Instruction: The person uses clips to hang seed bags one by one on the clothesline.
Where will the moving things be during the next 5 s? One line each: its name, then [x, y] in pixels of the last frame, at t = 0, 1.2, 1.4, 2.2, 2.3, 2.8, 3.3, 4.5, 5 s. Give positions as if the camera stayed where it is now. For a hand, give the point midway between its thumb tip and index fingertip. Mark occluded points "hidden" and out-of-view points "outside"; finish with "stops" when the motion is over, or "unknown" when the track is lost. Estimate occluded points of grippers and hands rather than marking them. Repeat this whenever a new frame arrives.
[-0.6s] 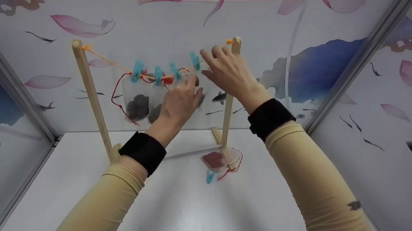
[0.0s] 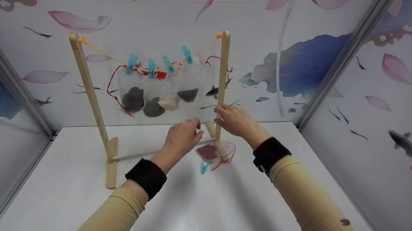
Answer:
blue plastic clip: [204, 167] [201, 190] [202, 185] [206, 179] [206, 179] [207, 178] [206, 177] [234, 161] [241, 160]
left hand: [204, 132] [200, 189] [203, 185] [210, 181] [210, 181] [210, 178] [209, 176] [221, 176] [227, 154]
right hand: [218, 119] [209, 189] [209, 183] [214, 183] [215, 183] [215, 182] [215, 179] [243, 165] [249, 164]

